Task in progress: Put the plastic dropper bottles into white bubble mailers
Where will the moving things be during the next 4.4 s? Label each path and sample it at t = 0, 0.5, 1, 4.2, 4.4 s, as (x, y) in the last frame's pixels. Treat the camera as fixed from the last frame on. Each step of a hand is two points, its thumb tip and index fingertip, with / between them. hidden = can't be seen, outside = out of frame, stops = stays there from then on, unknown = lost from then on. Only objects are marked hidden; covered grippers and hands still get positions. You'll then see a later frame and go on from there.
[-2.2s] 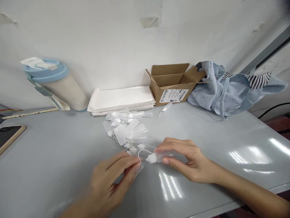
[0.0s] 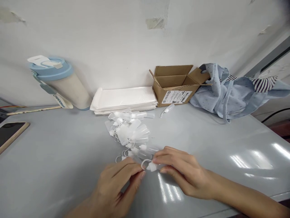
translucent plastic dropper bottle: (159, 167) (157, 168) (136, 133) hidden hidden
translucent plastic dropper bottle: (169, 108) (169, 108) (169, 108) (173, 115) (174, 120)
left hand: (140, 170)/(146, 175) (141, 172)/(143, 187) (117, 143)/(119, 147) unknown
right hand: (165, 169)/(151, 164) (169, 168)/(152, 169) (169, 132)/(165, 124) (175, 117)/(166, 114) (172, 120)/(166, 119)

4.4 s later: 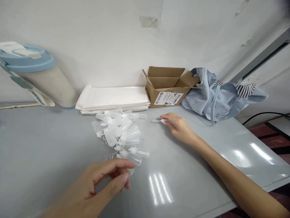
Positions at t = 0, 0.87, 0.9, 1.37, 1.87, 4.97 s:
translucent plastic dropper bottle: (166, 121) (150, 169) (150, 169) (150, 176) (152, 177) (154, 123)
left hand: (125, 173)/(129, 169) (132, 174)/(132, 190) (133, 174)/(133, 192) (134, 178)/(137, 198) (136, 180)/(141, 196) (123, 173)/(126, 183)
right hand: (164, 121)/(158, 120) (145, 163)/(137, 158) (145, 163)/(137, 159) (145, 169)/(136, 164) (145, 172)/(136, 166) (159, 123)/(154, 127)

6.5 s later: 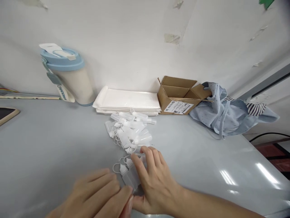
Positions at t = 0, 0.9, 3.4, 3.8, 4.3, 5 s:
translucent plastic dropper bottle: hidden (152, 163) hidden hidden (153, 158) (149, 157)
translucent plastic dropper bottle: (128, 177) (128, 177) (133, 178) (154, 166) (179, 138) (170, 146)
white bubble mailer: (127, 99) (128, 99) (179, 153) (175, 160) (189, 136) (182, 144)
left hand: (118, 185)/(127, 190) (117, 161)/(122, 172) (120, 180)/(122, 175) (137, 182)/(146, 162) (131, 169)/(143, 165) (122, 163)/(131, 162)
right hand: (121, 197)/(131, 158) (136, 105)/(133, 97) (177, 158)/(167, 140) (172, 166)/(161, 146) (191, 146)/(183, 127) (183, 151)/(172, 135)

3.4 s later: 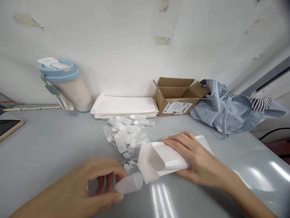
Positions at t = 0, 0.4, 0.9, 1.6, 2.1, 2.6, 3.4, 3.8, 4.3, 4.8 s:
translucent plastic dropper bottle: hidden hidden (148, 163) (140, 163) (147, 172) hidden hidden hidden hidden hidden
translucent plastic dropper bottle: (129, 183) (150, 171) (176, 140) (168, 149) hidden hidden hidden hidden hidden hidden
translucent plastic dropper bottle: hidden hidden (108, 133) (108, 133) (108, 133) (108, 133) (108, 133) (123, 137) (146, 172) hidden
white bubble mailer: (174, 157) (171, 164) (183, 139) (178, 147) (171, 166) (172, 177) (172, 159) (175, 152) (172, 173) (169, 191)
left hand: (116, 187)/(118, 181) (132, 188)/(140, 167) (126, 175)/(139, 170) (115, 169)/(124, 168) (122, 186)/(136, 186) unknown
right hand: (175, 161)/(163, 143) (170, 170)/(157, 150) (188, 148)/(178, 129) (181, 154)/(169, 137) (174, 171)/(159, 151) (167, 186)/(153, 164) (174, 163)/(162, 147) (177, 158)/(165, 141) (171, 179)/(156, 158) (162, 209)/(149, 176)

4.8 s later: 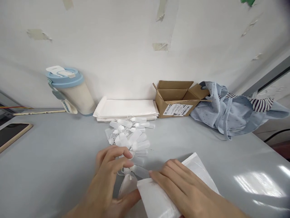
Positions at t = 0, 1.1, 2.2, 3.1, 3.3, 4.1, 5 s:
white bubble mailer: (167, 191) (162, 176) (187, 146) (185, 133) (179, 132) (174, 131) (177, 130)
right hand: (161, 210)/(149, 178) (167, 184)/(149, 166) (186, 148)/(185, 141) (188, 137)/(178, 132) (181, 137)/(170, 131) (174, 140)/(167, 131) (175, 138)/(169, 129)

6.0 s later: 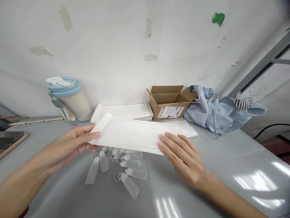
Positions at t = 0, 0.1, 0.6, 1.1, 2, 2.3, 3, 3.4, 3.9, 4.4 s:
translucent plastic dropper bottle: (92, 171) (92, 171) (92, 171) (92, 171) (134, 170) (151, 154) (149, 159) hidden hidden hidden
translucent plastic dropper bottle: (104, 161) (104, 161) (104, 161) (104, 161) (104, 161) (104, 161) (118, 160) (131, 159) hidden hidden
white bubble mailer: (140, 136) (136, 132) (163, 165) (160, 160) (161, 167) (162, 152) (162, 158) (160, 165) (159, 173) (159, 163)
left hand: (95, 130)/(109, 130) (103, 139)/(112, 143) (138, 188)/(135, 195) (97, 159)/(82, 170) (120, 172)/(128, 165) (103, 148)/(99, 147) unknown
right hand: (172, 152)/(159, 143) (168, 151)/(156, 138) (160, 174)/(151, 148) (163, 163)/(153, 147) (163, 176)/(151, 151) (168, 160)/(160, 137) (165, 165)/(155, 143) (164, 172)/(153, 149) (161, 182)/(148, 158) (163, 171)/(153, 150)

